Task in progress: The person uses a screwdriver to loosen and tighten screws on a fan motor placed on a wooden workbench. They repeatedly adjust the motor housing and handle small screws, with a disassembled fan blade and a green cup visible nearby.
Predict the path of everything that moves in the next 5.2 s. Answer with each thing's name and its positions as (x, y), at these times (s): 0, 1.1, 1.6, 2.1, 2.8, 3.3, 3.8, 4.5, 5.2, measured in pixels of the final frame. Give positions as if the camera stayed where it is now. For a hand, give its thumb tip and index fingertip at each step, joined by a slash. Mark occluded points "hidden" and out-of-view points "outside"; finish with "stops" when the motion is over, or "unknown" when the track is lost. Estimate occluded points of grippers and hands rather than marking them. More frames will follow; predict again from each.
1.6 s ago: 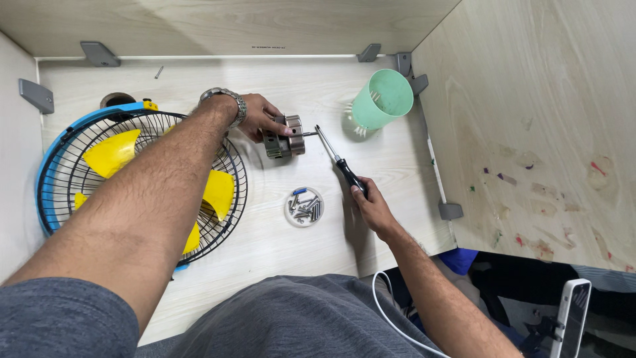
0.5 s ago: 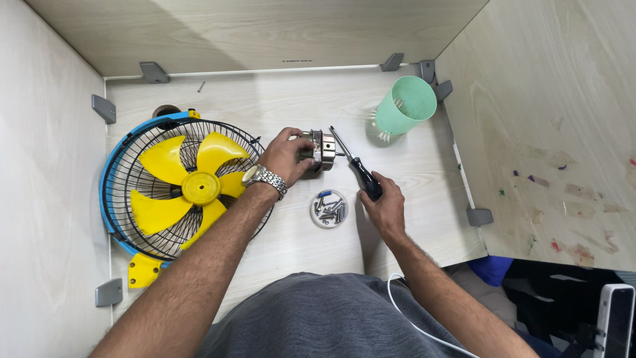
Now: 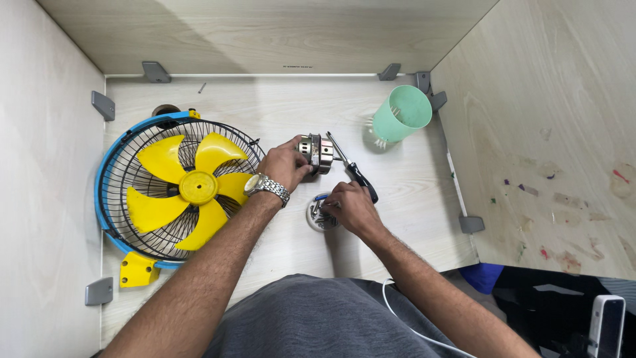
long metal screw: hidden (342, 162) (327, 164) (321, 166) hidden hidden hidden hidden hidden
left hand: (308, 171)/(304, 168) (305, 168)/(304, 167) (306, 171)/(304, 165) (301, 171)/(300, 165) (311, 169)/(304, 167) (307, 169)/(304, 166) (314, 202)/(315, 195) (305, 211)/(310, 203) (306, 166)/(304, 160)
right hand: (326, 211)/(328, 205) (334, 162)/(340, 160) (327, 166)/(327, 166) (323, 169)/(321, 168) (325, 166)/(325, 167) (318, 167)/(323, 168) (320, 170)/(322, 170) stops

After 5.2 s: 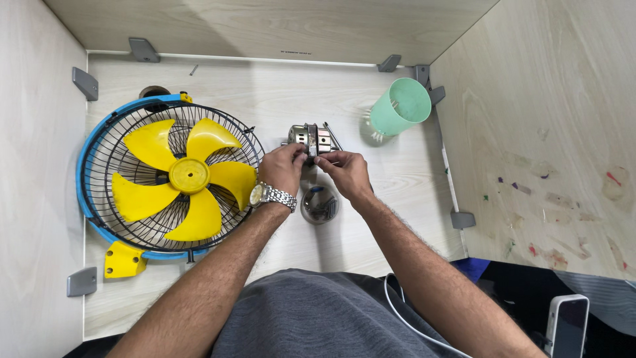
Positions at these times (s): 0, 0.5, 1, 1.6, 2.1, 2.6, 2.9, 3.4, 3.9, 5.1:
left hand: (304, 155)/(302, 148) (304, 157)/(300, 153) (303, 154)/(299, 149) (300, 157)/(296, 152) (301, 159)/(294, 153) (298, 156)/(289, 151) (300, 160)/(286, 146) (299, 155)/(286, 144) stops

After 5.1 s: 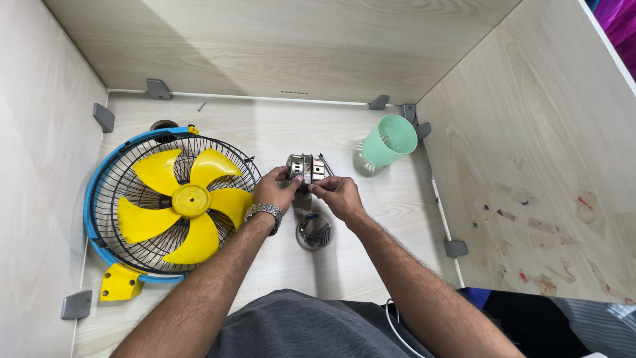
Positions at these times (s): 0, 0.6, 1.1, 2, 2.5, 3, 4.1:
left hand: (298, 182)/(287, 170) (300, 191)/(289, 168) (297, 180)/(286, 176) (299, 181)/(285, 172) (297, 181)/(286, 172) (297, 178)/(285, 170) (297, 186)/(296, 182)

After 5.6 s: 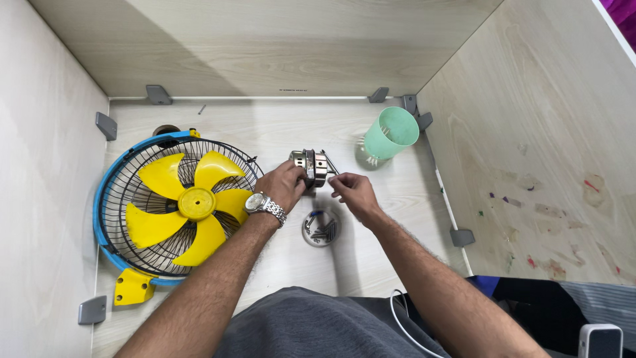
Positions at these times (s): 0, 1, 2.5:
black-handled screwdriver: (338, 173) (387, 172) (365, 179)
left hand: (303, 185)/(301, 179) (306, 184)/(311, 154) (307, 184)/(310, 157)
right hand: (330, 180)/(330, 184) (409, 187)/(408, 185) (391, 168)/(388, 179)

